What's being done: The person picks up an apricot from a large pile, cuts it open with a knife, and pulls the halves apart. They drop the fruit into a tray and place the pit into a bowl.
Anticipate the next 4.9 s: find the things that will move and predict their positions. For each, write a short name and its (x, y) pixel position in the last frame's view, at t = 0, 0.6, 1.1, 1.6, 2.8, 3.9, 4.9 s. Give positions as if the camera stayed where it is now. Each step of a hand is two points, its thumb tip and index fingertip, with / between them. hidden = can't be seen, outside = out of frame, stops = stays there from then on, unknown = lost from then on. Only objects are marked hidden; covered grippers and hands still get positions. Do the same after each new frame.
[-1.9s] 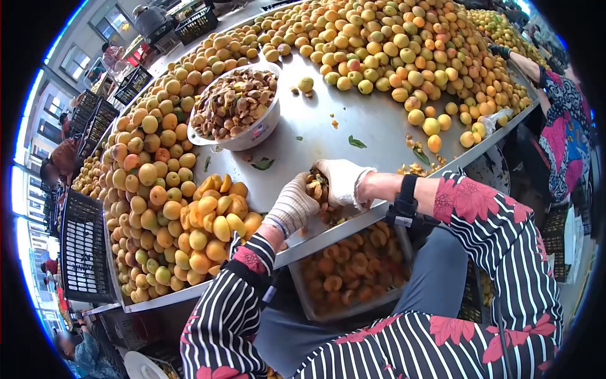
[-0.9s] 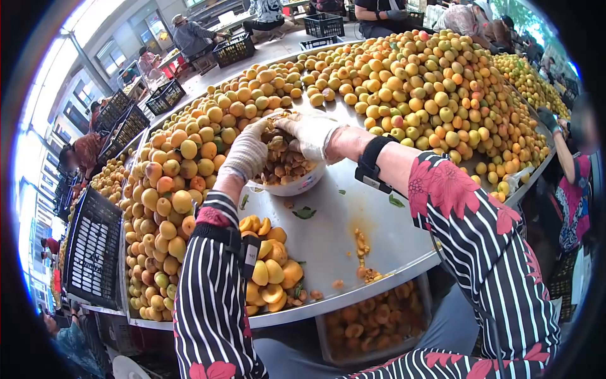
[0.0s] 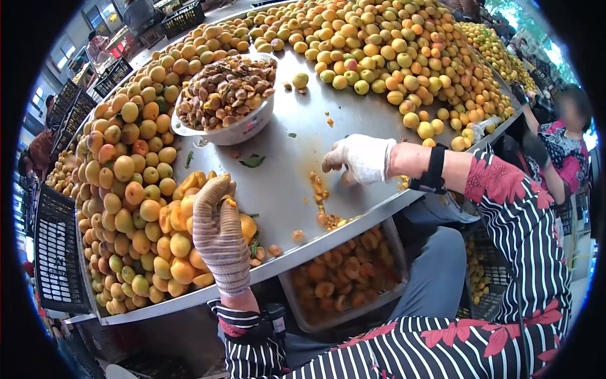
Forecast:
small handful of brown apricot pits: hidden (267, 253) (246, 248) (309, 216) (217, 72) hidden hidden
left hand: (227, 206)/(223, 180) (227, 225)/(228, 216) (223, 221)/(222, 210) (239, 223)/(228, 200) (208, 66)/(212, 46) (263, 209)/(260, 187) (273, 215)/(272, 193)
right hand: (347, 178)/(327, 169) (306, 215)/(290, 217) (257, 264)/(255, 249) (340, 215)/(309, 191) (228, 75)/(214, 57) (302, 102)/(300, 90) (262, 36)/(255, 29)

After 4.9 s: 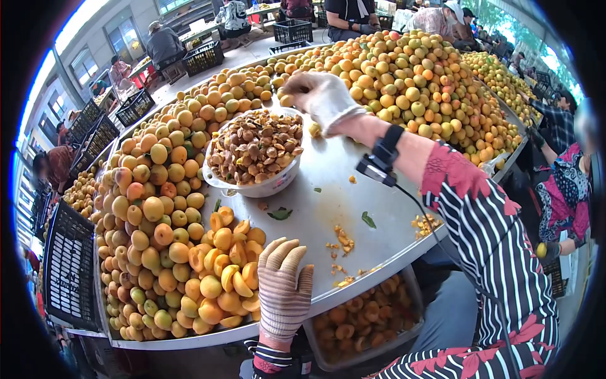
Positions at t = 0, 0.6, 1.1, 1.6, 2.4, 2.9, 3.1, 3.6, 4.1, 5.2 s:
yellow-orange apricot: hidden hidden hidden hidden (324, 144) (320, 233) (304, 261) (236, 275) (231, 275) (218, 283)
yellow-green apricot: (315, 130) (315, 130) (315, 130) (315, 130) (315, 130) (315, 130) (315, 130) (298, 213) hidden (320, 244)
broad green leaf: (279, 214) (279, 214) (279, 214) (279, 214) (279, 214) (279, 214) (279, 214) (279, 214) (272, 216) (283, 245)
left hand: (304, 268)/(305, 250) (296, 267)/(292, 247) (299, 263)/(299, 243) (295, 256)/(291, 235) (306, 253)/(304, 237) (312, 259)/(309, 232) (298, 260)/(302, 245) (230, 275)/(232, 254) (209, 274)/(221, 255) (202, 280)/(209, 260)
right hand: (292, 97)/(284, 89) (340, 142)/(331, 121) (312, 137)/(311, 126) (294, 109)/(292, 98) (324, 152)/(318, 144) (332, 254)/(301, 209) (322, 283)/(296, 239) (308, 234)/(290, 210) (289, 221)/(286, 210) (239, 141)/(234, 137)

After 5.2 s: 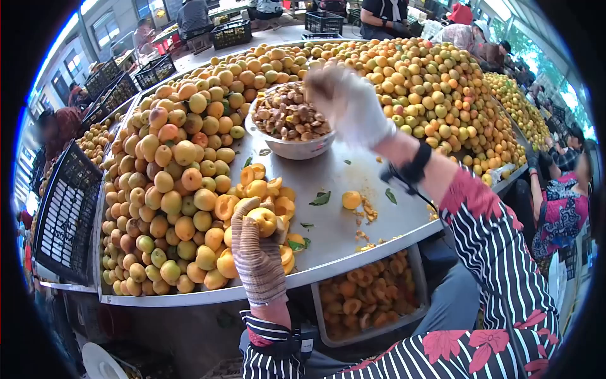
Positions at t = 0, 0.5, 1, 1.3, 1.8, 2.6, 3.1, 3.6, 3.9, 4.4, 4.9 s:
yellow-orange apricot: (261, 222) (278, 219) (259, 219) (252, 220) (251, 221) (264, 223) (312, 240) (192, 360) outside (238, 365) (285, 322)
left hand: (246, 215)/(254, 199) (268, 213)/(275, 197) (247, 213)/(254, 196) (236, 215)/(245, 197) (233, 215)/(242, 197) (250, 215)/(258, 198) (312, 231)/(318, 224) (183, 372)/(171, 337) outside/(166, 368) outside/(221, 341) (264, 334)/(279, 306)
right hand: (314, 91)/(312, 85) (377, 149)/(373, 141) (324, 218)/(317, 213) (312, 250)/(304, 233) (301, 249)/(284, 238) (390, 200)/(380, 196) (389, 204)/(387, 199) (299, 352)/(286, 349) (269, 329)/(249, 325) (288, 356)/(268, 328) (400, 296)/(400, 293)

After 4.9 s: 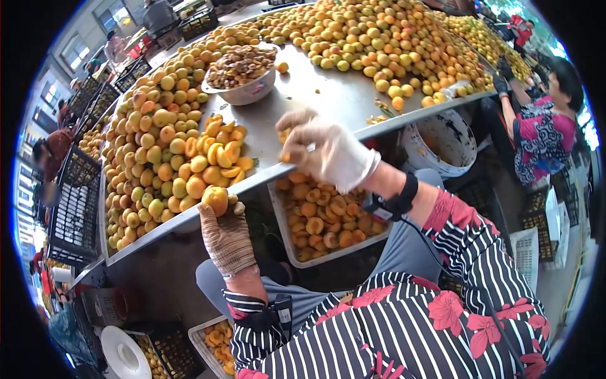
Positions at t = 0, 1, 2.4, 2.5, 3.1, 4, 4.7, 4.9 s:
red-handled knife: hidden hidden (283, 115) (286, 115) (306, 102) (300, 112) (305, 115) (302, 117)
yellow-orange apricot: (215, 200) (268, 208) (274, 115) (276, 115) (293, 103) (289, 107) (291, 102) (288, 106)
left hand: (197, 206)/(212, 189) (259, 212)/(262, 188) (256, 112)/(273, 106) (259, 111)/(275, 107) (275, 96)/(296, 94) (268, 104)/(287, 98) (276, 95)/(286, 90) (288, 100)/(273, 91)
right hand: (288, 157)/(288, 155) (362, 208)/(364, 193) (291, 121)/(292, 117) (292, 121)/(294, 118) (309, 106)/(310, 120) (308, 123)/(311, 118) (311, 121)/(312, 118) (307, 126)/(311, 123)

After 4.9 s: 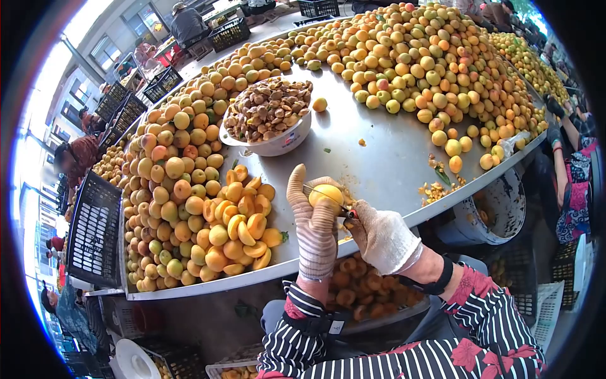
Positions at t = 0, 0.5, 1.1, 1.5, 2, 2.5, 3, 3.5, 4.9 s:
red-handled knife: (345, 209) (346, 213) (349, 215) (343, 216) (353, 217) (362, 202) (358, 197) (358, 186) (354, 184)
yellow-orange apricot: (326, 199) (326, 202) (328, 201) (325, 200) (296, 194) (357, 214) (357, 210) (351, 201) (339, 210)
left hand: (327, 198)/(307, 168) (306, 200)/(319, 170) (320, 200)/(319, 170) (327, 210)/(319, 169) (295, 190)/(294, 178) (359, 205)/(356, 181) (350, 202)/(356, 187) (342, 196)/(356, 186) (345, 205)/(345, 192)
right hand: (350, 224)/(355, 217) (349, 227)/(355, 218) (352, 227)/(356, 219) (348, 228)/(354, 222) (358, 225)/(361, 215) (355, 216)/(359, 194) (354, 208)/(362, 192) (348, 197)/(358, 193) (344, 198)/(345, 189)

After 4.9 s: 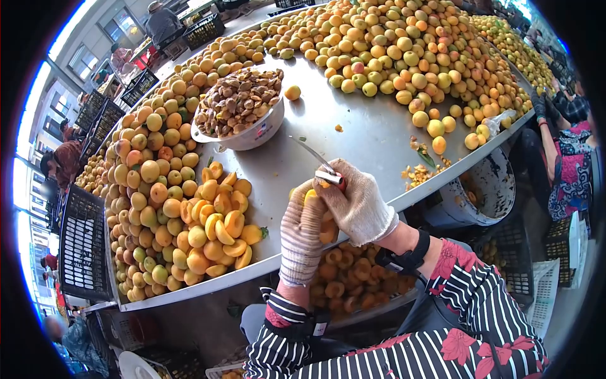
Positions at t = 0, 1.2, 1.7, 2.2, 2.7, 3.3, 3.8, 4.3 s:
red-handled knife: (329, 172) (378, 139) (370, 156) (387, 142) (384, 142) (361, 138) (316, 181) (316, 174)
yellow-orange apricot: (314, 201) (323, 200) (332, 198) (284, 195) hidden hidden hidden hidden
yellow-green apricot: (299, 198) (299, 198) (299, 198) (299, 198) (309, 199) (286, 199) (296, 179) (300, 180)
left hand: (321, 195)/(320, 181) (317, 188)/(322, 174) (335, 193)/(328, 173) (293, 184)/(291, 179) (318, 215)/(303, 187) (300, 212)/(288, 186) (288, 184)/(295, 157) (299, 182)/(299, 163)
right hand: (318, 188)/(319, 178) (351, 147)/(349, 144) (366, 135)/(358, 151) (384, 125)/(378, 137) (377, 125)/(373, 137) (353, 140)/(345, 151) (320, 194)/(321, 190) (323, 190)/(314, 192)

